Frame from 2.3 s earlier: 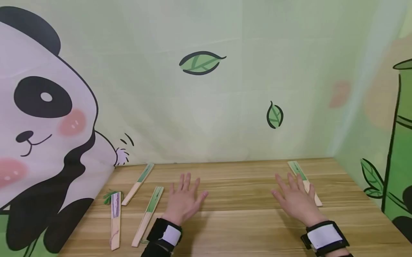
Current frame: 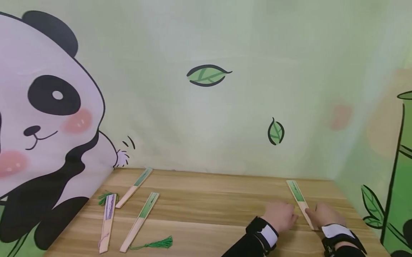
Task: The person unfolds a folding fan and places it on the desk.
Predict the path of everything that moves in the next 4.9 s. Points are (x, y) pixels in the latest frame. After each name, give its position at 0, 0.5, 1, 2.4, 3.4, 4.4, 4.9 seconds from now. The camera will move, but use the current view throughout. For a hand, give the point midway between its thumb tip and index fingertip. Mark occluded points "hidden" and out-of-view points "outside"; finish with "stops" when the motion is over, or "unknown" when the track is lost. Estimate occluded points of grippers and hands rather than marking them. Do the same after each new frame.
green folding fan: (302, 204) (301, 205) (294, 201) (225, 181) (223, 179) (226, 172) (227, 168)
left hand: (282, 208) (290, 210) (283, 196) (222, 179) (217, 179) (215, 177) (213, 174)

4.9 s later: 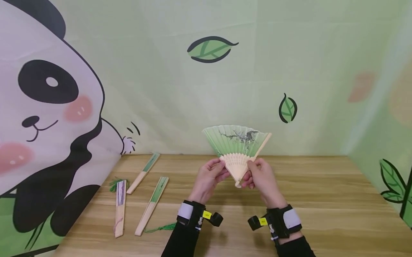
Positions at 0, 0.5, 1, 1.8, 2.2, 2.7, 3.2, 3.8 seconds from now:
green folding fan: (237, 152) (237, 149) (239, 148) (241, 144) (244, 142) (248, 141) (252, 141) (257, 143)
left hand: (222, 159) (220, 157) (217, 155) (216, 152) (217, 153) (219, 153) (223, 155) (230, 157)
right hand: (242, 161) (246, 158) (248, 156) (254, 154) (257, 154) (263, 155) (268, 156) (274, 157)

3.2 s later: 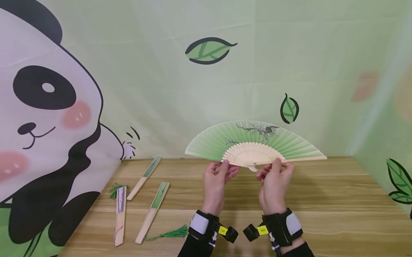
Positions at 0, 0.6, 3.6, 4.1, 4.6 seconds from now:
green folding fan: (254, 143) (259, 145) (325, 179) stops
left hand: (224, 157) (231, 159) (293, 188) (273, 171) (248, 174)

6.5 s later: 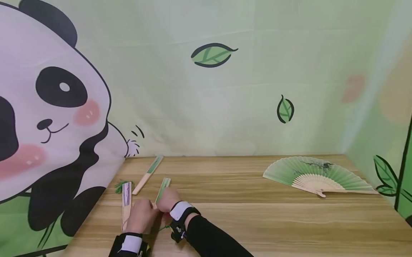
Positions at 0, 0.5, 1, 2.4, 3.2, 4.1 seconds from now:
green folding fan with tassel: (158, 203) (159, 199) (185, 182) (240, 165) (238, 150) (238, 146)
left hand: (157, 205) (161, 199) (183, 178) (235, 165) (224, 160) (217, 157)

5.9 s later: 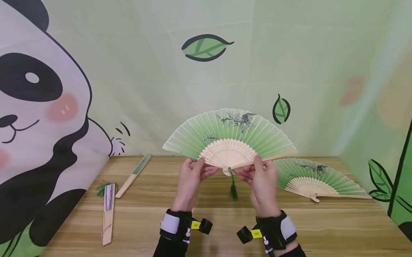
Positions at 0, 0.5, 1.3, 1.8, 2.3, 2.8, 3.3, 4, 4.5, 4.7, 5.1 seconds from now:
green folding fan with tassel: (228, 139) (226, 139) (217, 145) (209, 155) (204, 169) (207, 174) (211, 174) (212, 176) (215, 177) stops
left hand: (203, 153) (200, 153) (194, 158) (184, 164) (180, 172) (183, 176) (186, 178) (186, 183) (193, 179) (197, 182) (196, 181)
right hand: (250, 155) (247, 157) (237, 165) (227, 172) (220, 179) (222, 183) (226, 183) stops

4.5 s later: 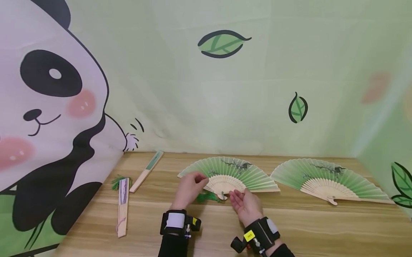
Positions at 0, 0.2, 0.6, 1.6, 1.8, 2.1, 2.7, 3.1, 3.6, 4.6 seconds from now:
teal folding fan with tassel: (147, 171) (147, 171) (147, 171) (147, 171) (147, 171) (147, 172) (147, 173) (149, 174) (171, 172) (247, 169)
left hand: (205, 176) (209, 180) (208, 179) (176, 174) (153, 175) (146, 175) (143, 181) (145, 182) (167, 184) (238, 185)
right hand: (240, 183) (239, 184) (240, 182) (200, 188) (184, 192) (167, 197) (155, 194) (157, 192) (167, 185) (239, 174)

